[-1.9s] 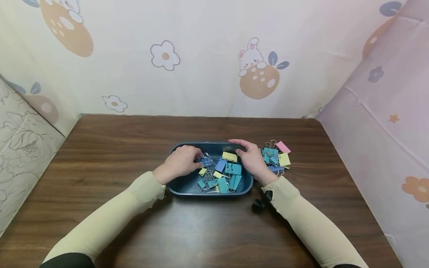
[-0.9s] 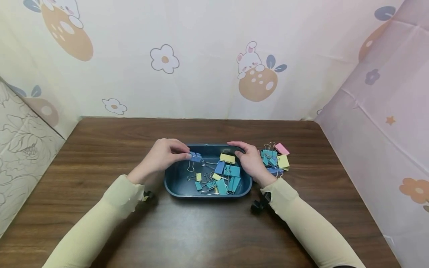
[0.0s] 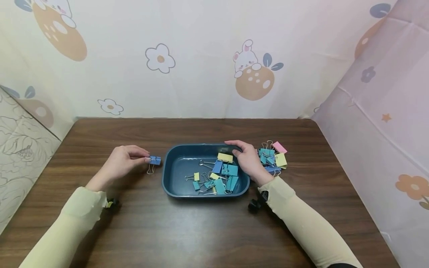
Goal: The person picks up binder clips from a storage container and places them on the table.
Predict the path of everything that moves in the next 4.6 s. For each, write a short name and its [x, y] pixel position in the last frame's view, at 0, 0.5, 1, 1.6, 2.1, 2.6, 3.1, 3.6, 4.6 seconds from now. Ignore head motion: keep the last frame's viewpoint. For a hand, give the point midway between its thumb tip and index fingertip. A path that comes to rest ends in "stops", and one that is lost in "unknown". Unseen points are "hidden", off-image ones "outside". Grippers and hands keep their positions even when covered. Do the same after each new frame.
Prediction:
small yellow binder clip: [196, 176] [196, 176] [196, 176] [196, 176] [196, 176] [196, 175] [195, 174] [199, 168] [159, 161]
left hand: [155, 158] [154, 162] [153, 157] [187, 166] [204, 173] [206, 177] [206, 178] [208, 171] [168, 162]

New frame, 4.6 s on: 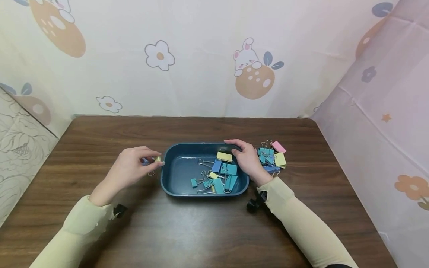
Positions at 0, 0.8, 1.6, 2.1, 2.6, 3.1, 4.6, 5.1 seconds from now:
small yellow binder clip: [158, 160] [148, 175] stops
small teal binder clip: [194, 182] [194, 182] [194, 182] [194, 182] [194, 182] [194, 182] [190, 176] [142, 175]
left hand: [167, 161] [157, 178] [158, 176] [175, 173] [201, 183] [203, 183] [196, 179] [146, 178]

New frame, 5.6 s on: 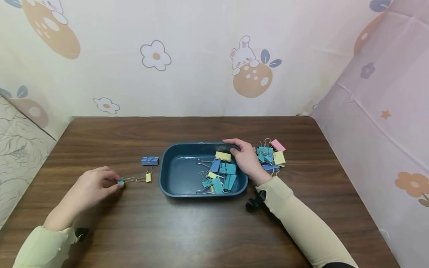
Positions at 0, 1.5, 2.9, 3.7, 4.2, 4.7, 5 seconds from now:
large teal binder clip: [217, 186] [217, 186] [209, 186] [151, 160] [119, 159] [125, 159] [125, 161]
left hand: [126, 185] [201, 185] [220, 188] [154, 157] [120, 157] [125, 157] [125, 159]

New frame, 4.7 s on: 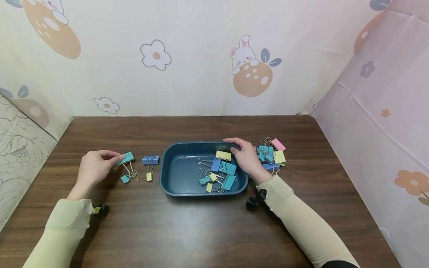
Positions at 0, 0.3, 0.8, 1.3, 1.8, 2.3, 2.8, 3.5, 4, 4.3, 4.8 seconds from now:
medium teal binder clip: [204, 180] [204, 180] [204, 180] [204, 180] [204, 180] [204, 179] [197, 179] [191, 181] [172, 164] [148, 166] [140, 178]
left hand: [126, 156] [126, 158] [134, 153] [174, 165] [210, 180] [213, 182] [205, 180] [199, 182] [180, 166] [155, 167] [147, 179]

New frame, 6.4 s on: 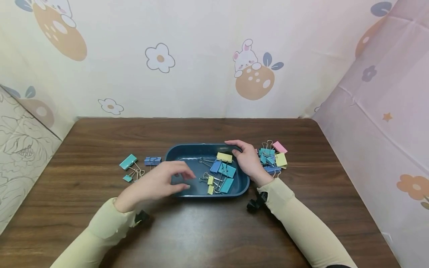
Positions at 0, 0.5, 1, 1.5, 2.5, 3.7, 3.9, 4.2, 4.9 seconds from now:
small yellow binder clip: [210, 180] [210, 180] [210, 180] [211, 180] [171, 161] [138, 174] stops
left hand: [197, 184] [220, 181] [220, 182] [220, 182] [178, 163] [142, 173] [145, 169] [160, 165] [210, 184]

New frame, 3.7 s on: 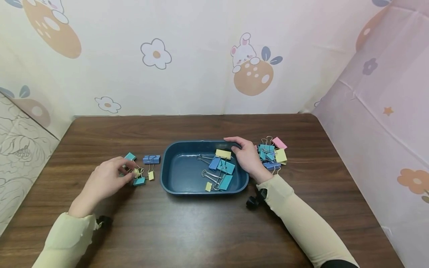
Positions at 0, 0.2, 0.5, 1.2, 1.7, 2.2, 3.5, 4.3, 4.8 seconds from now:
small yellow binder clip: [208, 187] [208, 187] [208, 187] [208, 187] [208, 187] [209, 183] [171, 173] [142, 166] [144, 169]
left hand: [141, 171] [144, 167] [158, 164] [209, 182] [218, 186] [216, 185] [178, 176] [147, 168] [149, 169]

